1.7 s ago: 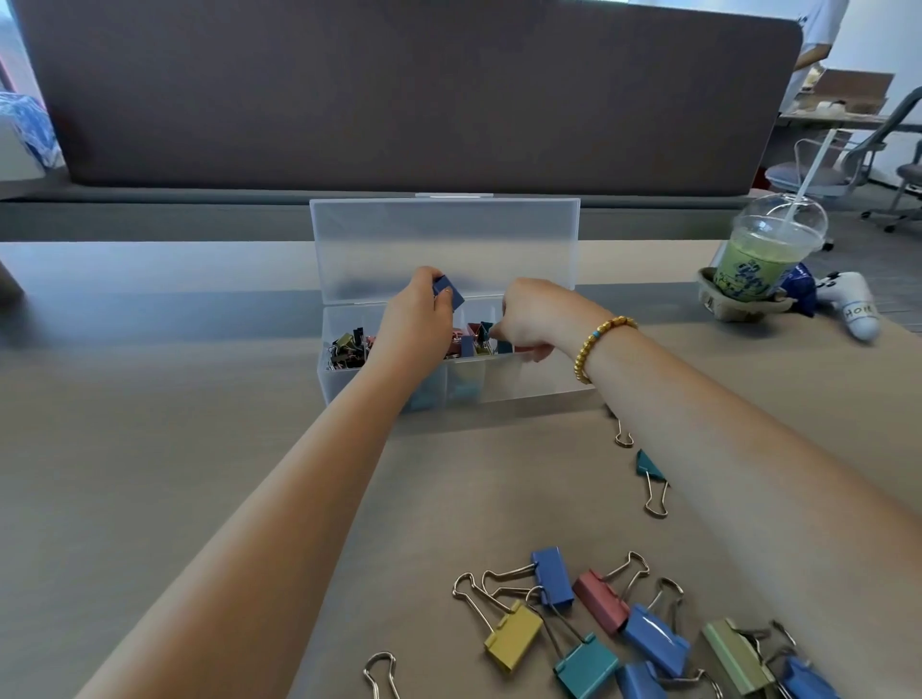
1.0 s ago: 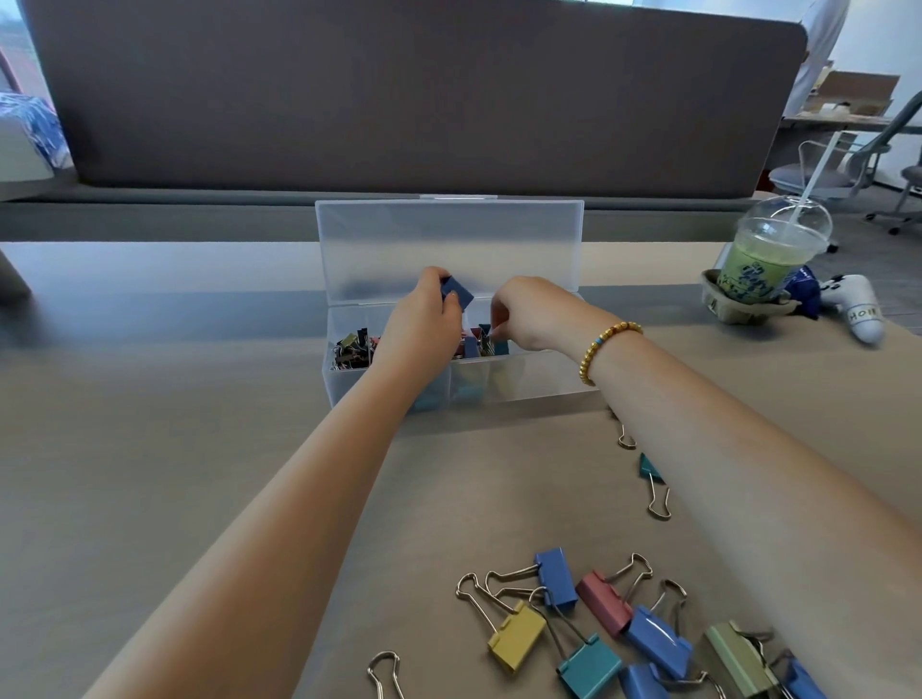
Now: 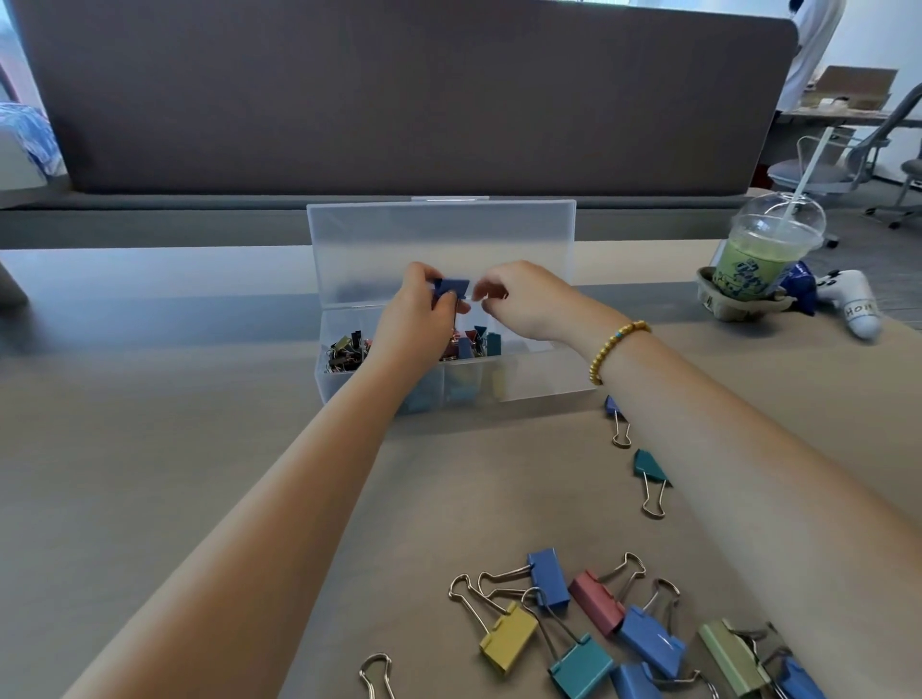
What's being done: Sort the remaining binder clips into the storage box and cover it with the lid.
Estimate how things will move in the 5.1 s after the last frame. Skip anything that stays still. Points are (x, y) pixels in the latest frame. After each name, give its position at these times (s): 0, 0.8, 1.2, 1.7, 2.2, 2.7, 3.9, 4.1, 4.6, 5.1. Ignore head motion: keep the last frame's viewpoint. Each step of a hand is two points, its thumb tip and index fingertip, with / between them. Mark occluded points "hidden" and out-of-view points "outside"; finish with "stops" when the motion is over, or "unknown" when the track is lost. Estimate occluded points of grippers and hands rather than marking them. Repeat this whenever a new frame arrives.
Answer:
blue binder clip: (452, 290) (478, 315) (478, 329) (481, 334) (479, 326) stops
teal binder clip: (377, 680) (377, 680) (377, 680) (377, 680) (377, 680) (396, 639) (422, 495) (421, 485) (413, 485) (428, 387)
yellow binder clip: (506, 634) (506, 634) (506, 634) (506, 634) (506, 634) (506, 634) (463, 570) (454, 564) (481, 541) (513, 392)
left hand: (448, 285)/(446, 276) (457, 310)/(464, 314) (455, 317)/(465, 318) (456, 319)/(468, 324) (439, 334)/(456, 329) outside/(442, 537) (405, 557)/(395, 522) (434, 555)/(404, 497) (406, 528)/(404, 491) (504, 422)/(498, 398)
right hand: (486, 299)/(469, 293) (478, 311)/(475, 311) (477, 308)/(480, 305) (475, 308)/(496, 320) (535, 314)/(529, 295) (467, 561)/(460, 526) (440, 584)/(477, 512) (438, 577)/(472, 515) (480, 532)/(492, 508) (522, 374)/(500, 402)

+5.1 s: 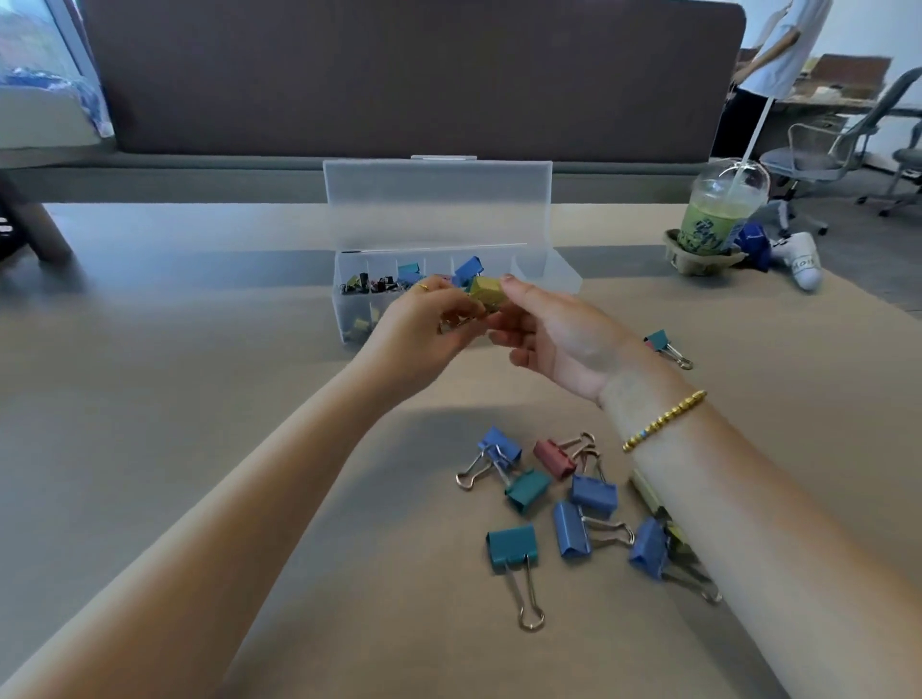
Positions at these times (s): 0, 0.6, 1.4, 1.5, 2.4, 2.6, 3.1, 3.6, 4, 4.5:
teal binder clip: (424, 320) (438, 236) (457, 259) (457, 258) (453, 247) (457, 248) (481, 248) (512, 263) (515, 279) (520, 305)
yellow binder clip: (488, 291) (490, 229) (471, 278) stops
left hand: (483, 322)/(480, 308) (434, 232)/(443, 239) (451, 259)/(458, 267) (452, 261)/(460, 267) (443, 249)/(457, 251) (450, 254)/(460, 254) (465, 244)/(460, 231) (481, 260)/(487, 262) (461, 243)/(475, 239) (509, 475)/(528, 400)
right hand: (497, 281)/(479, 303) (487, 222)/(490, 224) (467, 266)/(473, 263) (468, 263)/(476, 261) (486, 252)/(482, 248) (476, 260)/(478, 261) (489, 224)/(479, 233) (511, 259)/(511, 257) (505, 277)/(491, 284) (502, 351)/(495, 339)

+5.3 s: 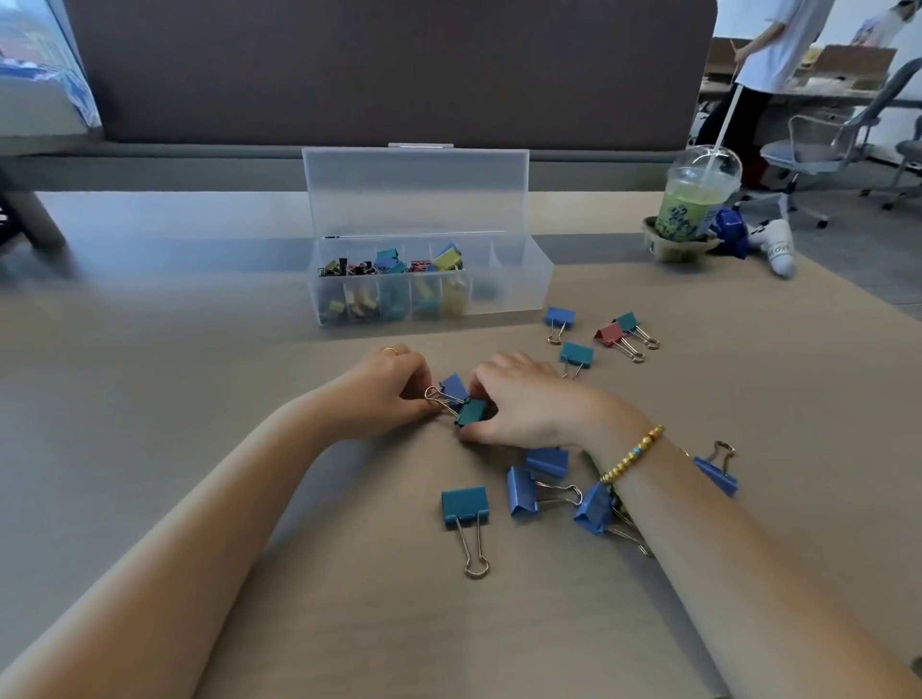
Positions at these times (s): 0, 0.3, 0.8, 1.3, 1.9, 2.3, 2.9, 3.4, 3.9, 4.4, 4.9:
blue binder clip: (452, 389) (454, 352) (468, 292) (452, 220) (476, 225) (494, 257) (483, 272) hidden hidden hidden hidden
teal binder clip: (471, 412) (501, 358) (521, 290) (492, 254) (480, 274) (480, 274) hidden hidden hidden hidden hidden
teal binder clip: (465, 509) (465, 509) (465, 509) (465, 509) (465, 509) (465, 509) (465, 509) (474, 447) (445, 405) (453, 300) (461, 206)
red binder clip: (516, 427) (516, 427) (516, 427) (516, 427) (516, 427) (516, 427) (516, 427) (517, 428) (513, 423) (498, 362) (479, 246)
left hand: (440, 402)/(428, 390) (434, 354)/(424, 356) (444, 261)/(450, 270) (430, 192)/(433, 204) (452, 191)/(459, 205) (446, 200)/(454, 205) (468, 325)/(476, 327) (488, 455)/(484, 379) (467, 412)/(477, 383) (474, 339)/(459, 353) (444, 186)/(455, 188)
right hand: (453, 429)/(468, 388) (479, 366)/(491, 346) (515, 285)/(500, 292) (474, 239)/(486, 247) (488, 201)/(480, 203) (482, 235)/(488, 259) (528, 264)/(507, 260) (517, 421)/(503, 377) (524, 417)/(517, 402) (513, 346)/(522, 346) (488, 227)/(488, 234)

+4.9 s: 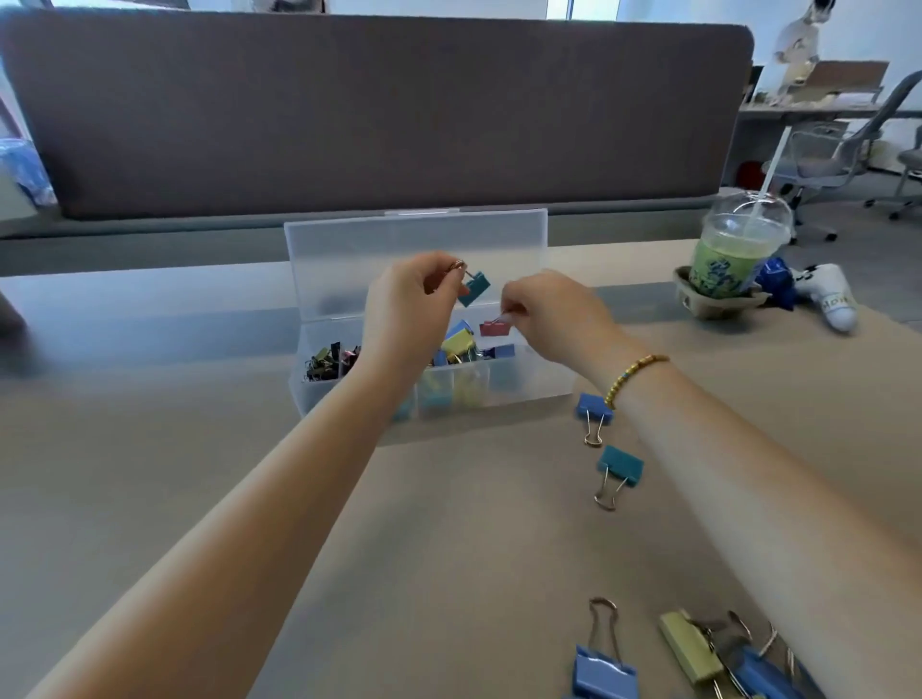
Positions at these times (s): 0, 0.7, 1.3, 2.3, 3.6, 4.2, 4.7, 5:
teal binder clip: (474, 287) (490, 296) (504, 346) (493, 348) (493, 348) hidden hidden hidden
red binder clip: (496, 327) (485, 346) (485, 346) hidden hidden hidden hidden hidden
teal binder clip: (621, 467) (621, 467) (621, 467) (621, 467) (587, 441) (520, 306) (506, 337) (497, 333)
teal binder clip: (682, 415) (682, 415) (682, 415) (682, 415) (652, 422) (661, 403) (549, 295) (512, 312)
left hand: (453, 265)/(466, 265) (475, 293)/(480, 295) (473, 313)/(482, 324) (559, 395)/(572, 377) (573, 453)/(559, 441) (502, 305)/(505, 311) (485, 329)/(490, 340) (482, 320)/(486, 325)
right hand: (505, 303)/(505, 309) (516, 274)/(498, 291) (521, 325)/(509, 327) (626, 342)/(601, 348) (633, 443)/(638, 409) (627, 413)/(625, 407) (537, 274)/(535, 278) (512, 304)/(504, 302)

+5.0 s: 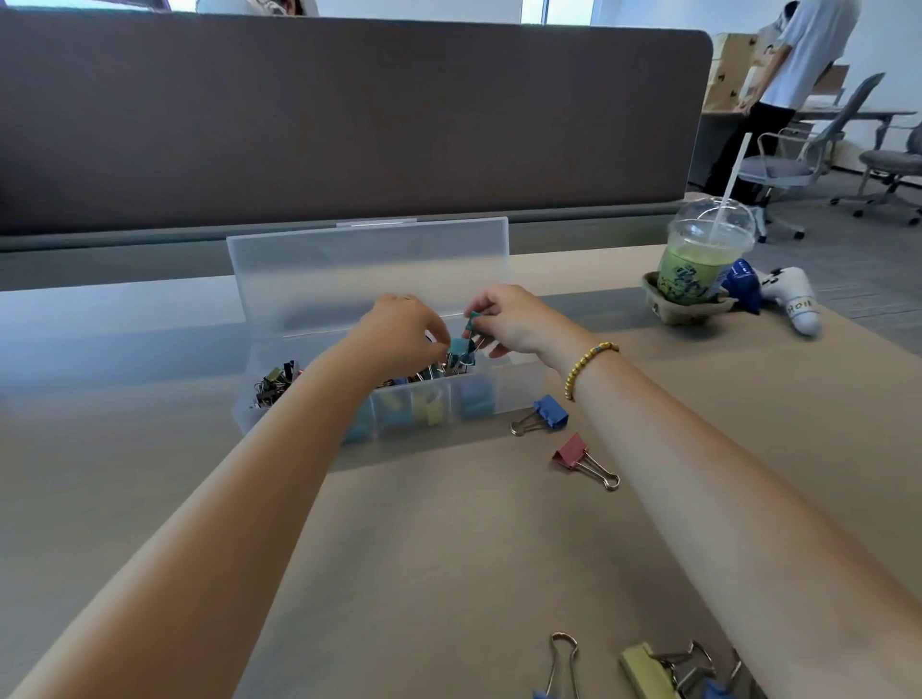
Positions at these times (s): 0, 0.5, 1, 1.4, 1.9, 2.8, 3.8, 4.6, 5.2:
teal binder clip: (474, 326) (461, 353) (463, 354) (472, 360) hidden hidden hidden hidden hidden
blue binder clip: (550, 414) (550, 414) (550, 414) (550, 414) (550, 414) (527, 403) (479, 330) (459, 350) (458, 353)
red binder clip: (572, 453) (572, 453) (572, 453) (572, 453) (572, 453) (594, 404) (463, 325) hidden hidden
left hand: (443, 335)/(449, 340) (436, 340)/(448, 337) (440, 343)/(448, 351) (446, 339)/(464, 339) (521, 359)/(536, 355) (513, 406)/(517, 385) (456, 337)/(477, 338) (446, 339)/(446, 353) (475, 348)/(495, 344)
right hand: (474, 317)/(467, 315) (449, 334)/(448, 323) (467, 344)/(462, 337) (481, 346)/(483, 355) (568, 377)/(575, 379) (566, 376)/(559, 396) (458, 300)/(452, 319) (456, 346)/(455, 334) (529, 339)/(512, 337)

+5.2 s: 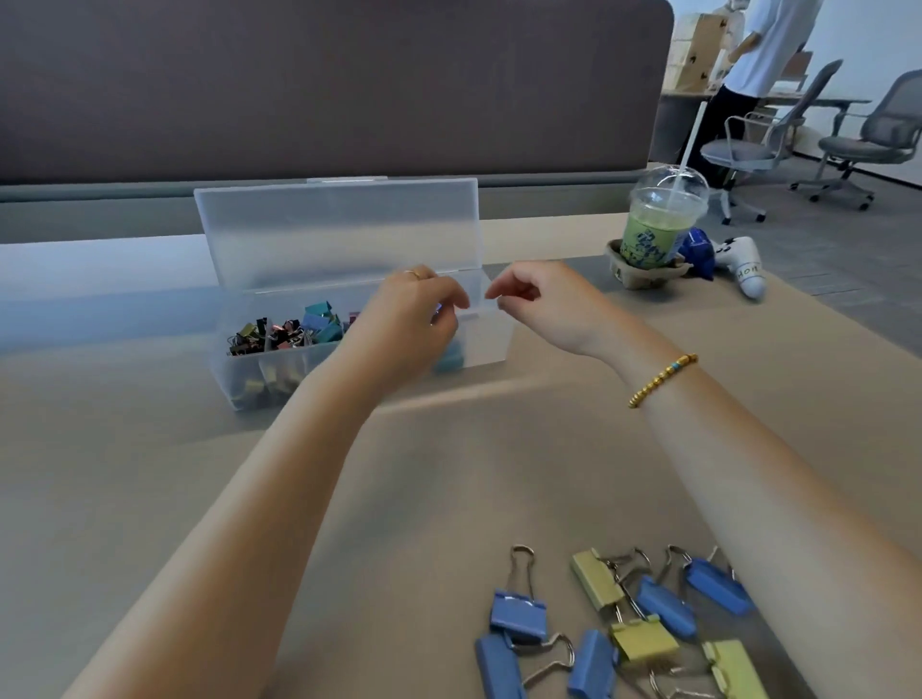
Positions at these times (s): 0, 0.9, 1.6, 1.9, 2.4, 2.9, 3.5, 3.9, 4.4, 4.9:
blue binder clip: (519, 614) (519, 614) (470, 451) (461, 451) (485, 451) (494, 442) (448, 296) (426, 269) (429, 266) (468, 252)
blue binder clip: (500, 669) (494, 590) (443, 452) (423, 453) (409, 434) (451, 428) (410, 297) (407, 263) (411, 259) (443, 262)
blue binder clip: (592, 666) (573, 603) (534, 496) (531, 486) (534, 472) (572, 405) (573, 326) (468, 274) hidden hidden
yellow binder clip: (596, 578) (596, 578) (596, 578) (596, 578) (596, 578) (547, 450) (526, 333) (468, 306) (464, 316) (466, 314)
left hand: (445, 299)/(465, 297) (568, 656)/(557, 520) (467, 475)/(499, 414) (453, 490)/(460, 425) (434, 449)/(443, 428) (482, 454)/(457, 443) (426, 292)/(428, 308) (410, 257)/(408, 273) (412, 252)/(410, 274) (469, 248)/(451, 263)
right hand: (497, 292)/(481, 292) (576, 570)/(554, 529) (516, 468)/(502, 439) (516, 517)/(494, 466) (516, 486)/(497, 465) (542, 428)/(538, 412) (530, 332)/(545, 343) (452, 280)/(475, 285) (480, 300)/(470, 304) (473, 252)/(462, 261)

